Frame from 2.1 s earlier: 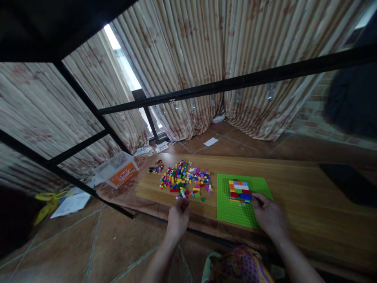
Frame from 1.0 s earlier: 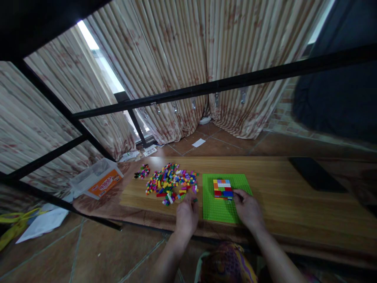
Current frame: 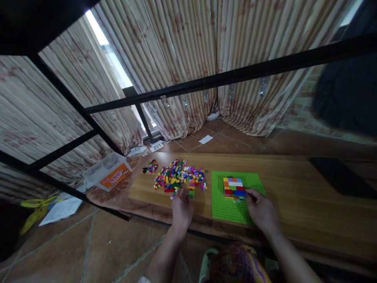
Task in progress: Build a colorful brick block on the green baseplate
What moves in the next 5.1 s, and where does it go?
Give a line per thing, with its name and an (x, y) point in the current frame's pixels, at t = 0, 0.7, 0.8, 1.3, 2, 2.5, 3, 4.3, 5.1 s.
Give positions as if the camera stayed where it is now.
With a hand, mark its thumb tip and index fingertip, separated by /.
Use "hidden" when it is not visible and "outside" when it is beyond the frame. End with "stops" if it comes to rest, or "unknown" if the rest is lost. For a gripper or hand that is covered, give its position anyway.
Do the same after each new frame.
left hand: (188, 197)/(192, 192) (208, 193)/(212, 192) (213, 193)/(218, 193) (233, 192)/(240, 192) (231, 187)/(235, 191) (231, 188)/(235, 191) (231, 188)/(236, 190) (230, 190)/(232, 186) (232, 190)/(235, 190)
right hand: (247, 194)/(244, 192) (247, 194)/(242, 191) (247, 194)/(242, 191) (247, 194)/(241, 190) (247, 194)/(240, 191) (248, 193)/(241, 190) (239, 197)/(233, 188) (236, 193)/(233, 187) (236, 194)/(232, 187)

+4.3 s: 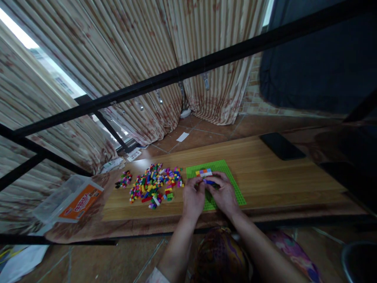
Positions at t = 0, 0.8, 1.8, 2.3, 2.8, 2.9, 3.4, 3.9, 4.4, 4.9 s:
left hand: (202, 183)/(204, 179) (204, 182)/(206, 182) (204, 181)/(205, 182) (204, 182)/(204, 182) (203, 181)/(204, 181) (203, 181)/(204, 182) (203, 183)/(204, 182) (202, 184)/(204, 184) (162, 212)/(163, 208) (157, 208)/(158, 204)
right hand: (207, 184)/(204, 179) (208, 185)/(204, 179) (208, 184)/(204, 180) (208, 184)/(204, 180) (208, 184)/(203, 182) (208, 184)/(204, 182) (209, 184)/(204, 180) (210, 186)/(208, 176) (211, 187)/(210, 169) (205, 189)/(209, 171)

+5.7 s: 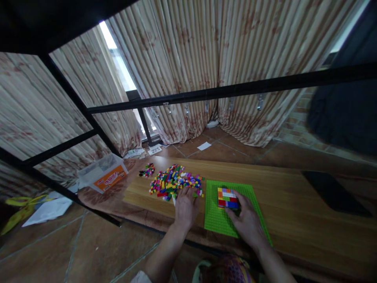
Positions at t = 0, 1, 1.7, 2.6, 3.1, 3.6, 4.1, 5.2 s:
lime green brick: (195, 196) (219, 189) (221, 188) (221, 188) (221, 188) (222, 189) (218, 189) (220, 191)
left hand: (195, 199)/(198, 191) (219, 194)/(222, 183) (221, 185)/(221, 182) (221, 185)/(222, 185) (220, 185)/(221, 185) (220, 186)/(223, 187) (220, 187)/(223, 187) (156, 201)/(158, 197)
right hand: (229, 206)/(232, 191) (229, 207)/(231, 189) (229, 208)/(231, 189) (230, 208)/(232, 189) (230, 208)/(232, 189) (229, 208)/(232, 189) (229, 208)/(232, 190) (237, 210)/(238, 197)

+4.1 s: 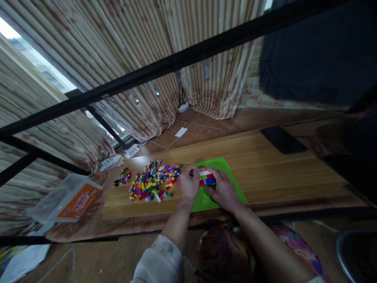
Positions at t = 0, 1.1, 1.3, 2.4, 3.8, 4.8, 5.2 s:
small purple brick: hidden hidden hidden (195, 169) (198, 177) (178, 174) (204, 179)
left hand: (195, 170)/(199, 169) (137, 208)/(139, 203) (123, 201)/(125, 196) (127, 195)/(129, 191) stops
right hand: (208, 186)/(206, 169) (213, 186)/(212, 173) (194, 192)/(191, 184) (192, 172)/(195, 167) (200, 179)/(199, 175) (179, 173)/(178, 173) (201, 181)/(204, 177)

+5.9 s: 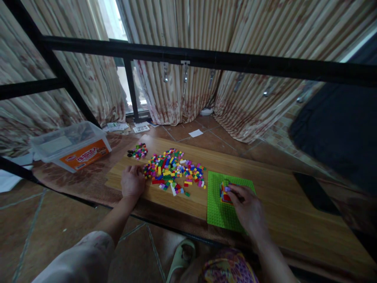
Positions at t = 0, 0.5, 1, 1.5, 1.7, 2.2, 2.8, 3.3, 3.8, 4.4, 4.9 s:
right hand: (229, 191)/(227, 188) (231, 192)/(228, 188) (232, 193)/(229, 189) (230, 192)/(227, 189) (229, 192)/(226, 189) (231, 193)/(227, 190) (229, 196)/(224, 190) (210, 193)/(206, 187) (169, 180)/(164, 180) (169, 177)/(165, 178) (236, 171)/(238, 169)

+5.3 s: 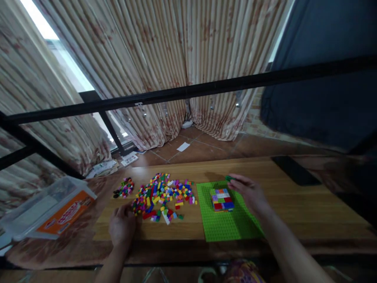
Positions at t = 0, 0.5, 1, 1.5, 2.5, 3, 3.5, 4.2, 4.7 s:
dark green brick: (229, 178) (220, 185) (218, 190) (217, 190) (218, 192) (218, 192) (218, 192) (218, 192) hidden
small yellow brick: hidden hidden hidden hidden hidden hidden hidden (155, 199) (219, 189)
left hand: (128, 210)/(130, 207) (128, 209)/(129, 207) (128, 209)/(129, 207) (128, 210)/(129, 206) (129, 210)/(130, 207) (130, 209)/(133, 205) (142, 208)/(143, 201) (163, 197)/(160, 191) (220, 185)/(218, 186)
right hand: (231, 180)/(230, 176) (223, 188)/(218, 182) (220, 193)/(214, 186) (217, 187)/(213, 186) (217, 187)/(214, 182) (230, 177)/(225, 180) (228, 183)/(225, 182) (234, 177)/(232, 177) (229, 194)/(225, 182)

